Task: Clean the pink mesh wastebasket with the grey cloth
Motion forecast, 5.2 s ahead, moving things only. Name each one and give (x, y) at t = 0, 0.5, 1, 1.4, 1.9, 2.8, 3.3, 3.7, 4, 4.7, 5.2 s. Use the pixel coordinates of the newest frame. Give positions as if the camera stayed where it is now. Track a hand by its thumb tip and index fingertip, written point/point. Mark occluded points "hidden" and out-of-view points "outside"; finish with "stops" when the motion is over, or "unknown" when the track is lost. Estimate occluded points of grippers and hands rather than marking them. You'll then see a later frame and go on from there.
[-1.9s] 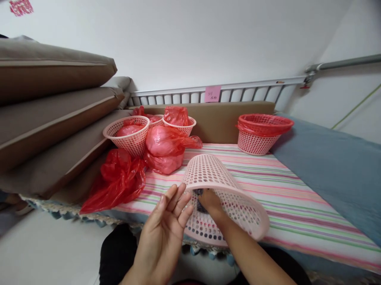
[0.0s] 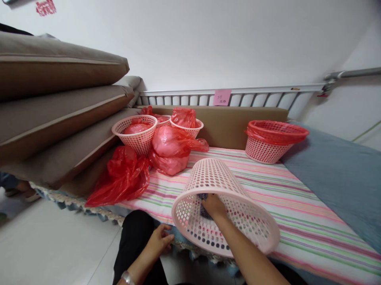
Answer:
pink mesh wastebasket: (220, 206) (223, 207) (221, 203) (222, 200) (219, 201) (219, 201) (221, 201) (221, 204) (217, 201) (217, 197) (215, 198)
grey cloth: (204, 206) (202, 207) (197, 208) (206, 195) (196, 215) (200, 200) (205, 197) (192, 211) (190, 207) (198, 194) (199, 199)
left hand: (179, 232)/(173, 229) (193, 223)/(191, 225) (190, 215)/(190, 219) (189, 214)/(190, 217) (189, 211)/(190, 216) (189, 212)/(190, 215) (189, 213)/(190, 216) (185, 203)/(185, 206) (184, 206)/(184, 211) stops
right hand: (206, 200)/(208, 191) (202, 206)/(204, 199) (200, 209)/(200, 201) (206, 181)/(208, 175) (201, 221)/(200, 210) (203, 201)/(205, 194) (207, 188)/(208, 183) (197, 216)/(197, 207) (195, 210)/(196, 202) (202, 196)/(205, 190) (202, 203)/(204, 195)

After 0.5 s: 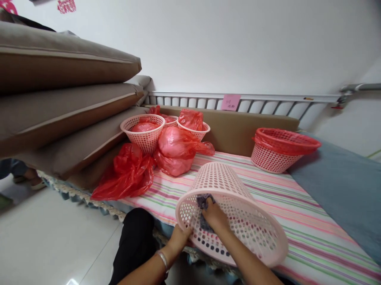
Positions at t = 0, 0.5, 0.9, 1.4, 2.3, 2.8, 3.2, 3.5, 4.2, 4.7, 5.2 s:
pink mesh wastebasket: (227, 212) (225, 208) (226, 205) (223, 206) (223, 206) (225, 207) (225, 209) (221, 206) (221, 202) (219, 202) (214, 199)
grey cloth: (205, 210) (200, 211) (210, 199) (199, 217) (204, 203) (209, 200) (195, 213) (194, 209) (202, 197) (203, 202) (211, 191)
left hand: (196, 225)/(193, 227) (192, 217)/(192, 222) (192, 216)/(192, 219) (191, 213)/(192, 218) (191, 214)/(192, 218) (191, 215)/(192, 218) (187, 204)/(187, 208) (186, 208)/(186, 213) stops
right hand: (205, 210)/(207, 202) (203, 213)/(203, 204) (210, 185)/(212, 179) (203, 225)/(202, 213) (206, 204)/(208, 197) (210, 192)/(212, 186) (199, 219)/(200, 210) (197, 213)/(199, 205) (205, 199)/(208, 193) (205, 206)/(207, 198) (206, 204)/(210, 192)

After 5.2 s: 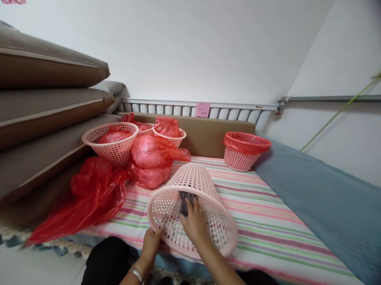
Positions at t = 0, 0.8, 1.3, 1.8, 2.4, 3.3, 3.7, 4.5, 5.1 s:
pink mesh wastebasket: (193, 209) (180, 203) (180, 198) (180, 196) (172, 203) (174, 203) (174, 198) (178, 200) (163, 205)
grey cloth: (187, 203) (189, 201) (188, 201) (188, 201) (182, 199) (201, 227) (177, 192) (200, 223) (166, 191)
left hand: (164, 225)/(164, 231) (181, 222)/(180, 205) unknown
right hand: (184, 216)/(187, 202) (206, 231)/(211, 211) (208, 224)/(203, 217) (210, 225)/(204, 216) (204, 229)/(197, 215) (206, 207)/(202, 206) (204, 210)/(198, 207) (212, 201)/(205, 199) (199, 209)/(192, 208)

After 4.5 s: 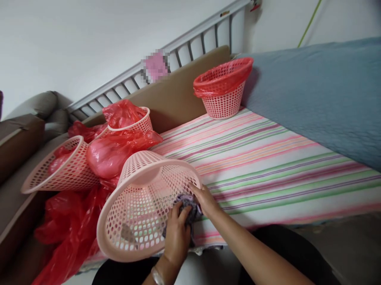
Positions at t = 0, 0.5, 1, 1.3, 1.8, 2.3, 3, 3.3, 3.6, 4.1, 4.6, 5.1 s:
pink mesh wastebasket: (148, 204) (128, 223) (140, 218) (147, 211) (142, 213) (152, 208) (158, 201) (159, 200) (161, 200) (158, 199) (150, 204) (151, 204)
grey cloth: (188, 209) (150, 188) (160, 192) (188, 212) (153, 183) (159, 187) (176, 205) (184, 211) (189, 218) (178, 218) (158, 180) (174, 201)
left hand: (179, 222)/(186, 204) (150, 187)/(148, 180) (158, 191)/(157, 184) (181, 224)/(187, 205) (153, 183)/(151, 176) (160, 184)/(157, 180) (174, 215)/(179, 199) (180, 224)/(187, 207) (184, 233)/(193, 215) (173, 223)/(183, 212) (159, 177)/(156, 172) (171, 208)/(172, 193)
right hand: (189, 183)/(185, 181) (176, 200)/(174, 198) (182, 190)/(179, 187) (186, 188)/(183, 186) (181, 196)/(179, 192) (184, 186)/(184, 182) (186, 189)/(187, 182) (186, 190)/(187, 183) (185, 191)/(186, 185) (184, 188)/(185, 183) (181, 193)/(180, 187) (183, 191)/(182, 185)

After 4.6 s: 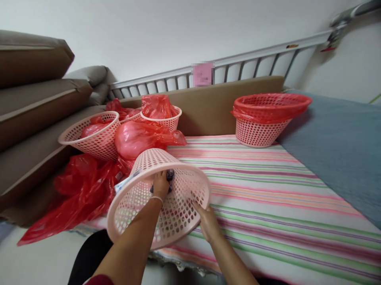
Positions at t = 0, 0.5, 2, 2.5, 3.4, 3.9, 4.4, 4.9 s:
pink mesh wastebasket: (158, 198) (160, 199) (160, 204) (151, 206) (157, 203) (159, 199) (162, 197) (164, 198)
grey cloth: (168, 178) (180, 206) (186, 229) (183, 222) (178, 212) (167, 190) (170, 185) (188, 219)
left hand: (171, 176)/(168, 170) (174, 211)/(180, 197) (174, 241)/(190, 228) unknown
right hand: (193, 201)/(191, 195) (195, 200)/(193, 194) (199, 197)/(198, 193) (189, 207)/(187, 202) (190, 204)/(189, 199) (195, 203)/(192, 202) (198, 201)/(195, 197) (198, 203)/(196, 198)

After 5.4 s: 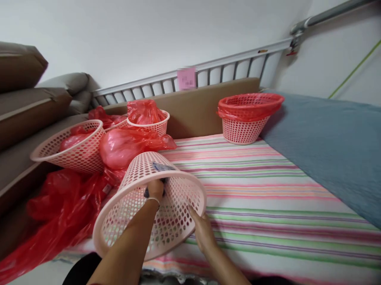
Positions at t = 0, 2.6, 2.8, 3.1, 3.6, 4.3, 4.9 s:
pink mesh wastebasket: (149, 206) (158, 203) (155, 203) (157, 202) (163, 203) (148, 211) (152, 210)
grey cloth: (161, 188) (173, 187) (163, 182) (170, 186) (189, 237) (159, 185) (181, 222)
left hand: (164, 176)/(162, 172) (170, 185)/(171, 181) (166, 177)/(163, 173) (170, 184)/(169, 182) (179, 246)/(195, 235) (161, 182)/(158, 177) (176, 226)/(180, 214)
right hand: (190, 206)/(187, 202) (195, 204)/(193, 198) (193, 204)/(192, 198) (194, 203)/(192, 198) (197, 198)/(196, 194) (188, 207)/(186, 201) (189, 206)/(188, 201)

